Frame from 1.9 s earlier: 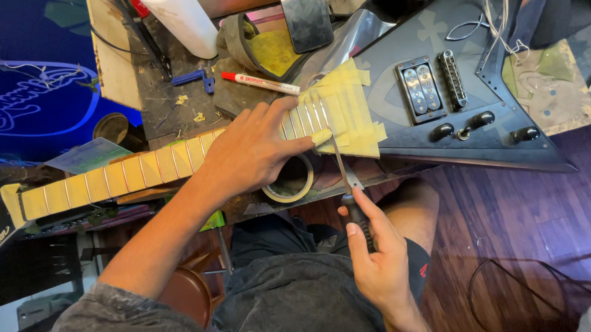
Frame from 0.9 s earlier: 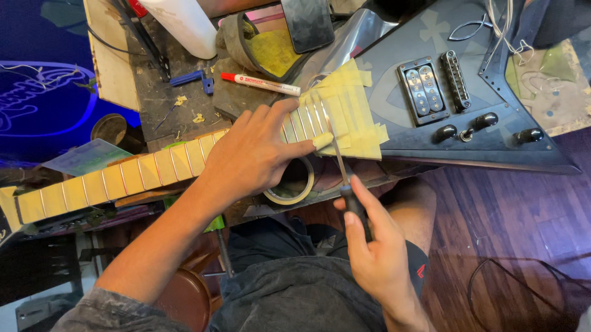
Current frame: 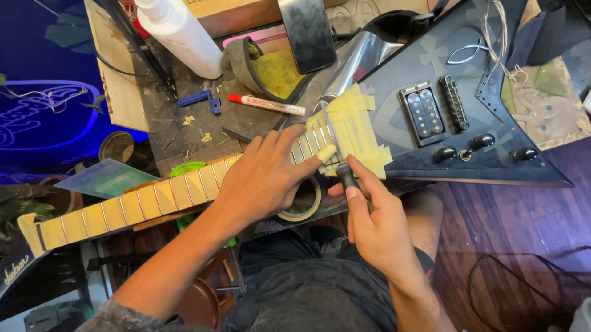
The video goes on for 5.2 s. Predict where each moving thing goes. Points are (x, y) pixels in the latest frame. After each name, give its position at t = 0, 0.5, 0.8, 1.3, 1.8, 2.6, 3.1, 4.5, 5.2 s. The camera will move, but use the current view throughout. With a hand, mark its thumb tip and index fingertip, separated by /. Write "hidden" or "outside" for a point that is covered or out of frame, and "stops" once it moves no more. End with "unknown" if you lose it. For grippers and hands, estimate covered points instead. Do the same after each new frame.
metal file with black and blue handle: (343, 166) (343, 165) (354, 209) (357, 216) (355, 215) (344, 179) (344, 187) (352, 213) (344, 170)
right hand: (353, 190)/(348, 157) (355, 189)/(350, 158) (366, 237)/(362, 204) (370, 244)/(365, 208) (368, 243)/(364, 208) (354, 204)/(350, 171) (351, 214)/(352, 181) (359, 242)/(359, 208) (356, 193)/(349, 163)

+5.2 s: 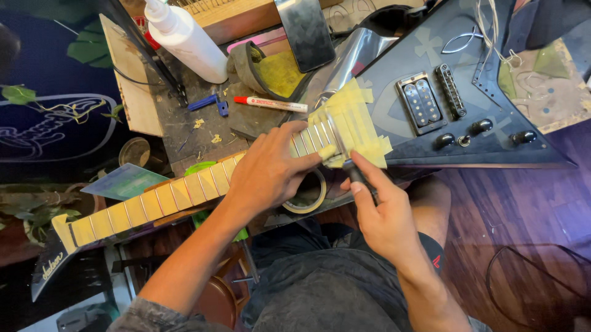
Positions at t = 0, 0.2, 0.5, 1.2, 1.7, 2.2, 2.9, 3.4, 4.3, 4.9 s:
metal file with black and blue handle: (347, 161) (370, 180) (358, 192) (357, 199) (352, 190) (337, 161) (346, 184) (352, 200) (352, 207) (339, 163)
left hand: (306, 164)/(319, 159) (309, 168)/(316, 155) (297, 172)/(322, 160) (295, 172)/(320, 162) (306, 170)/(317, 164) (313, 163)/(309, 155) (308, 166)/(312, 158) (299, 170)/(314, 163) (294, 176)/(315, 165) (306, 167)/(313, 166)
right hand: (361, 183)/(352, 155) (383, 207)/(379, 173) (369, 219)/(365, 184) (366, 226)/(362, 193) (362, 217)/(359, 183) (346, 184)/(342, 152) (358, 210)/(353, 176) (367, 226)/(360, 192) (361, 233)/(361, 200) (347, 187)/(343, 156)

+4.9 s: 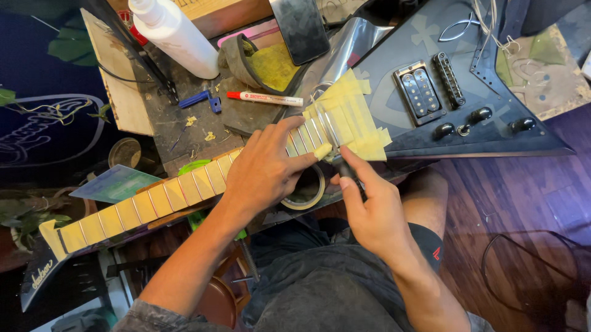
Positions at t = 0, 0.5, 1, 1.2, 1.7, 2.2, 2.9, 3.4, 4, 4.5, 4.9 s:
metal file with black and blue handle: (337, 157) (340, 165) (349, 166) (352, 177) (345, 179) (366, 184) (348, 183) (335, 151) (345, 174) (350, 198) (345, 184)
left hand: (303, 162)/(310, 160) (295, 170)/(317, 159) (298, 168)/(315, 157) (299, 165)/(314, 160) (300, 162)/(317, 154) (306, 162)/(324, 152) (297, 165)/(321, 155) (294, 166)/(314, 153) stops
right hand: (346, 181)/(341, 149) (350, 188)/(346, 156) (358, 189)/(354, 158) (366, 200)/(358, 168) (352, 202)/(351, 169) (377, 207)/(372, 176) (361, 206)/(353, 172) (347, 173)/(341, 143) (354, 199)/(350, 165) (351, 226)/(350, 194) (341, 211)/(344, 178)

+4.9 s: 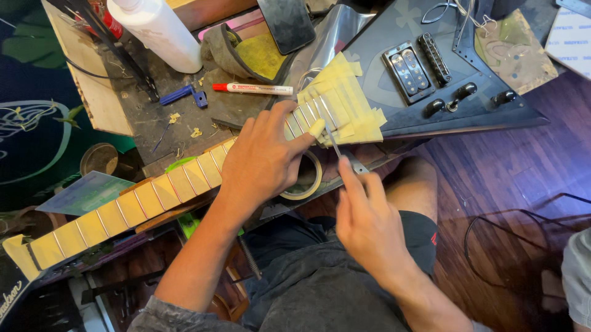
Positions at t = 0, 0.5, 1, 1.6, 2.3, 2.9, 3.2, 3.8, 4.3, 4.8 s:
metal file with black and blue handle: (344, 167) (339, 152) (338, 150) (331, 133) (348, 168) (353, 178) (327, 132) (347, 166) (345, 161) (378, 131)
left hand: (297, 154)/(307, 139) (299, 156)/(307, 140) (304, 146)/(304, 133) (302, 149)/(305, 139) (294, 155)/(318, 148) (293, 158)/(317, 142) (303, 146)/(306, 140) (295, 157)/(313, 141) (300, 153)/(308, 139) (307, 144)/(305, 118)
right hand: (343, 195)/(343, 160) (342, 178)/(343, 143) (341, 177)/(340, 139) (331, 167)/(331, 127) (351, 203)/(349, 168) (355, 213)/(354, 177) (332, 164)/(323, 128) (349, 198)/(348, 165) (346, 195)/(346, 158) (378, 159)/(386, 122)

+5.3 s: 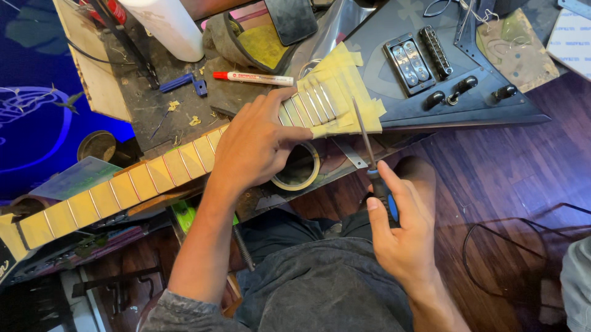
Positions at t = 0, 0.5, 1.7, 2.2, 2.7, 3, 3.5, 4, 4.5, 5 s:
metal file with black and blue handle: (373, 170) (356, 175) (345, 173) (333, 146) (323, 134) (343, 167) (345, 180) (343, 173) stops
left hand: (291, 143)/(312, 140) (293, 140)/(311, 129) (287, 145)/(297, 134) (286, 145)/(301, 127) (285, 145)/(299, 123) (280, 144)/(303, 133) (282, 145)/(298, 132) (281, 146)/(299, 131) (280, 146)/(301, 134) (279, 145)/(299, 141)
right hand: (374, 199)/(382, 165) (357, 205)/(352, 176) (350, 201)/(348, 170) (336, 181)/(334, 142) (331, 175)/(325, 133) (348, 204)/(344, 169) (348, 212)/(347, 180) (345, 211)/(346, 174) (346, 208)/(343, 175) (347, 205)/(345, 177)

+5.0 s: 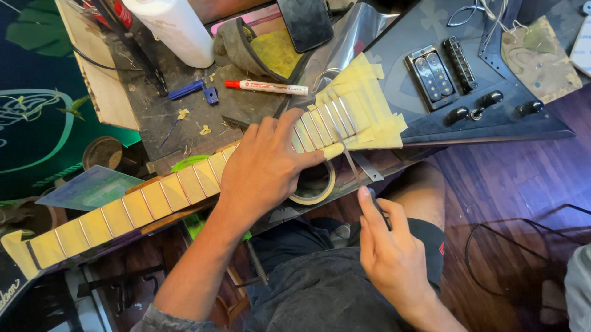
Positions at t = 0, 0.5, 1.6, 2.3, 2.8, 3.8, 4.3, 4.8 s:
metal file with black and blue handle: (362, 189) (365, 196) (370, 187) (350, 163) (360, 186) (362, 194) (353, 168) (343, 148)
left hand: (296, 159)/(317, 155) (297, 161)/(323, 147) (294, 162)/(320, 149) (290, 166)/(320, 149) (294, 165)/(321, 148) (293, 167)/(320, 150) (295, 163)/(314, 142) (306, 157)/(313, 136)
right hand: (365, 220)/(363, 192) (370, 227)/(370, 194) (389, 210)/(381, 175) (366, 183)/(357, 155) (375, 208)/(367, 179) (374, 219)/(365, 190) (367, 190)/(356, 159) (359, 168)/(343, 141)

